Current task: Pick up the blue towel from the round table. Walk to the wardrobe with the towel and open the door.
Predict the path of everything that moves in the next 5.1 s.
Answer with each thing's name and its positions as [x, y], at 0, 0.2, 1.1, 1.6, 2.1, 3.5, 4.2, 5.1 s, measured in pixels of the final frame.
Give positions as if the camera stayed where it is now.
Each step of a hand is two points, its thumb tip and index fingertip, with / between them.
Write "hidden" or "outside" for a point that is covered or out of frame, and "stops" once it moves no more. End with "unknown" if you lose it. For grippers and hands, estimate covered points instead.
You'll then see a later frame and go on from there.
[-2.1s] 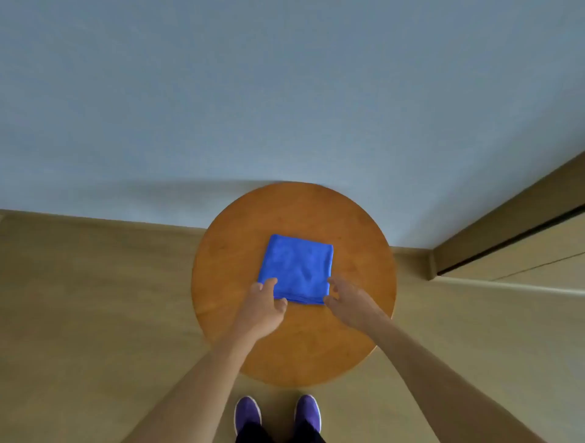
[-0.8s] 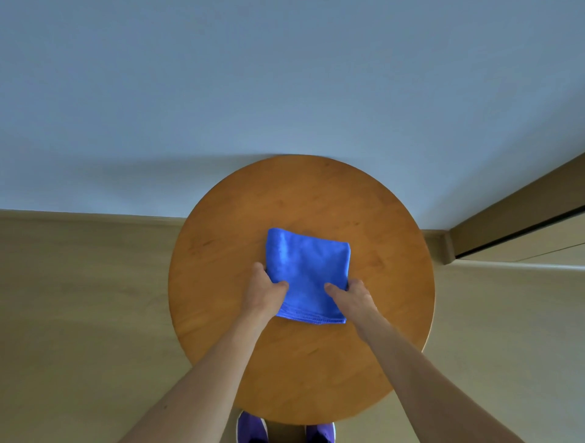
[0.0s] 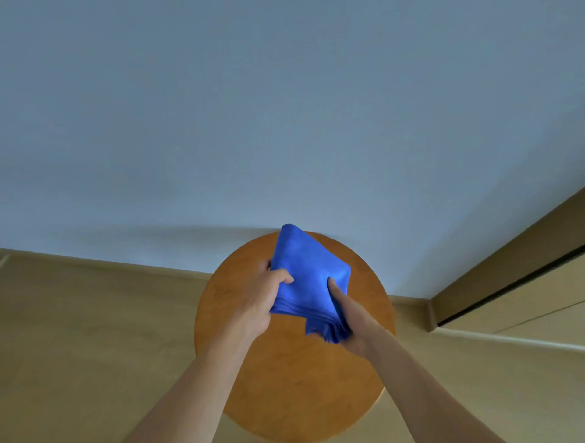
blue towel: [310, 282] [292, 268] outside outside hidden outside outside outside
left hand: [292, 281]/[291, 270] [260, 270]/[262, 255] outside unknown
right hand: [327, 279]/[308, 315] [311, 264]/[307, 284] outside unknown

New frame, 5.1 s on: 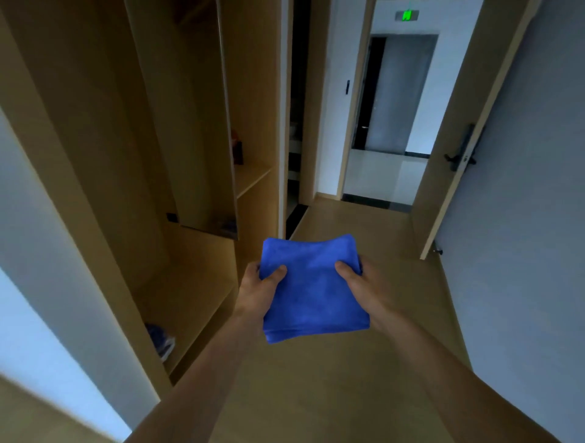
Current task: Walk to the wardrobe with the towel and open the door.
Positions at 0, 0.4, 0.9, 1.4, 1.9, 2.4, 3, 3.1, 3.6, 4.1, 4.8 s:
blue towel: [313, 289] [297, 241] [287, 209] [255, 192] [238, 186] [253, 172] [251, 175] [250, 173] [252, 170] [264, 175] [283, 176]
framed full-length mirror door: [189, 119] [189, 119] [189, 119] [189, 119] [189, 119] [189, 119] [197, 117] [196, 116] [196, 111] [212, 119] [231, 120]
left hand: [283, 264]/[275, 264] [270, 226]/[267, 225] [262, 198]/[260, 199] [234, 176]/[233, 183] [217, 164]/[218, 173] [232, 148]/[231, 153] [230, 158]/[229, 150] [231, 154]/[230, 149] [235, 146]/[230, 142] [248, 152]/[247, 150] [265, 156]/[269, 154]
right hand: [337, 260]/[336, 260] [314, 217]/[312, 219] [298, 187]/[299, 194] [263, 173]/[264, 177] [243, 163]/[244, 167] [243, 160]/[242, 162] [237, 150]/[231, 145] [236, 148]/[229, 142] [234, 145]/[227, 142] [245, 150]/[243, 149] [265, 150]/[264, 152]

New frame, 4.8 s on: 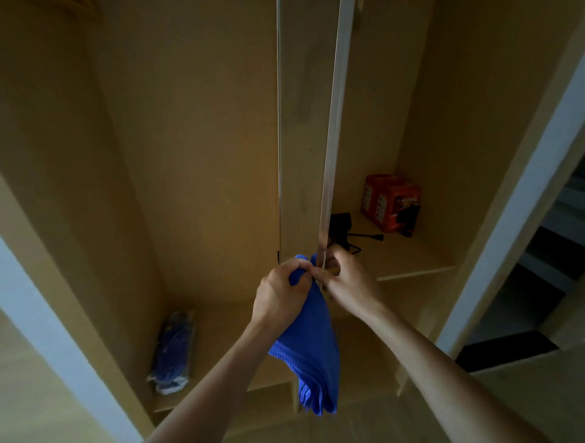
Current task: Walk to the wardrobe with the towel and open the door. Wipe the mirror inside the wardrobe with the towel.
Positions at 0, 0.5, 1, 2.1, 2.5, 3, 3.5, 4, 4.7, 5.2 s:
blue towel: [310, 335] [328, 345] [370, 331] [385, 282] [376, 273] [371, 272] [348, 270] [337, 272] [322, 247] [294, 260]
framed full-length mirror door: [308, 183] [312, 189] [314, 188] [297, 162] [295, 152] [290, 150] [291, 146] [298, 149] [310, 141] [310, 141]
left hand: [305, 272]/[316, 272] [317, 279]/[328, 277] [359, 267]/[369, 261] [375, 239]/[370, 219] [371, 233]/[363, 209] [364, 233]/[348, 205] [336, 231]/[322, 217] [324, 235]/[317, 221] [297, 207]/[298, 195] [270, 212]/[277, 209]
right hand: [308, 262]/[314, 262] [319, 266]/[323, 266] [355, 255]/[351, 248] [379, 224]/[377, 226] [375, 220]/[375, 223] [371, 219]/[370, 223] [373, 214]/[373, 226] [371, 217]/[371, 234] [346, 221]/[325, 223] [323, 219]/[312, 225]

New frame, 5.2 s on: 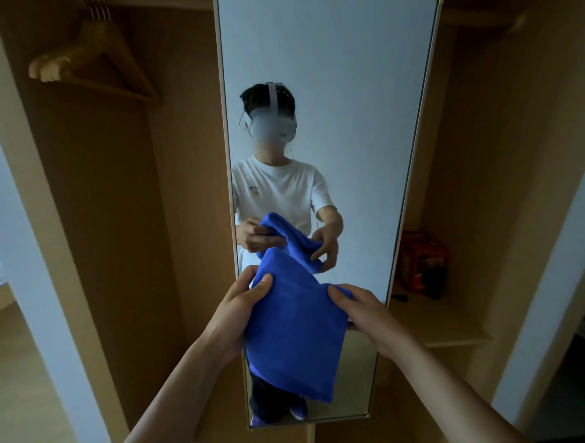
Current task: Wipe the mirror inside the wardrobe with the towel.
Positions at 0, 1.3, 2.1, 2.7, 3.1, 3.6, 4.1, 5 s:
blue towel: [295, 324] [259, 354] [304, 315] [335, 277] [354, 238] [352, 239] [318, 175] [271, 30]
left hand: [274, 276]/[282, 272] [244, 290]/[261, 292] [327, 305]/[309, 254] [338, 249]/[332, 241] [365, 214]/[330, 191] [337, 175]/[333, 183] [291, 92]/[299, 120] [223, 32]/[210, 12]
right hand: [327, 283]/[318, 288] [266, 316]/[268, 306] [297, 272]/[306, 264] [337, 219]/[336, 199] [347, 197]/[350, 191] [355, 179]/[341, 186] [307, 144]/[305, 130] [265, 23]/outside

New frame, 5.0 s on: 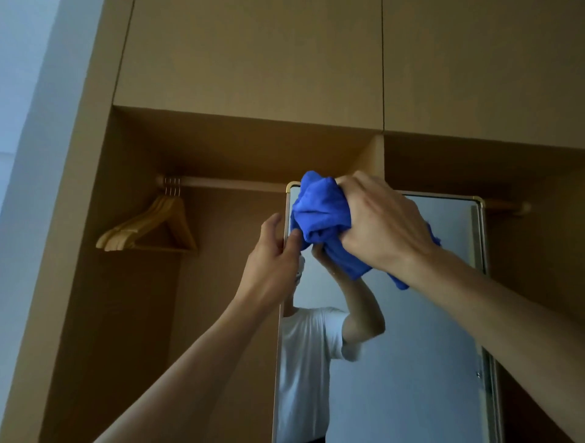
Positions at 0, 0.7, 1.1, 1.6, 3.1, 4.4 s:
blue towel: [343, 228] [328, 254] [337, 228] [338, 259] [391, 230] [381, 260]
left hand: [296, 227]/[282, 208] [276, 250]/[285, 225] [283, 253]/[286, 220] [282, 258]/[286, 223] [302, 265]/[275, 233] [309, 272]/[277, 244]
right hand: [338, 223]/[333, 192] [318, 268]/[313, 242] [323, 221]/[324, 196] [329, 263]/[320, 237] [393, 221]/[379, 199] [376, 264]/[366, 241]

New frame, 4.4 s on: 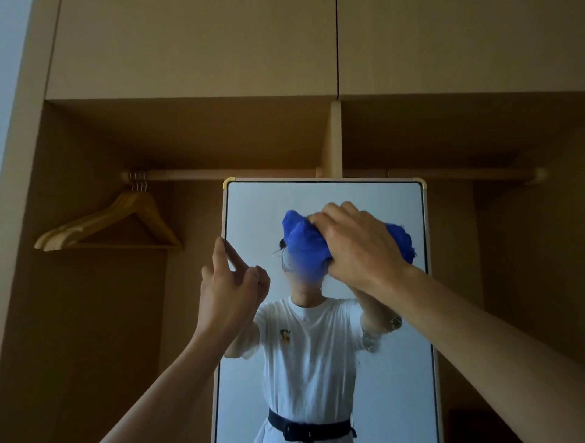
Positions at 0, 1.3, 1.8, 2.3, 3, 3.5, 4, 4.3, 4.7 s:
blue towel: [329, 247] [389, 208] [383, 246] [406, 234] [404, 234] [376, 289] [364, 256] [347, 269] [330, 267]
left hand: [252, 264]/[218, 235] [304, 208]/[305, 180] [309, 208]/[305, 182] [309, 206]/[305, 178] [301, 320]/[236, 288] [292, 342]/[234, 302] [288, 334]/[233, 288] [284, 334]/[234, 289] [278, 343]/[231, 292]
right hand: [323, 251]/[311, 225] [384, 200]/[377, 173] [374, 242]/[371, 221] [401, 218]/[401, 208] [405, 222]/[402, 208] [378, 289]/[370, 271] [357, 252]/[355, 236] [342, 265]/[338, 249] [326, 266]/[321, 248]

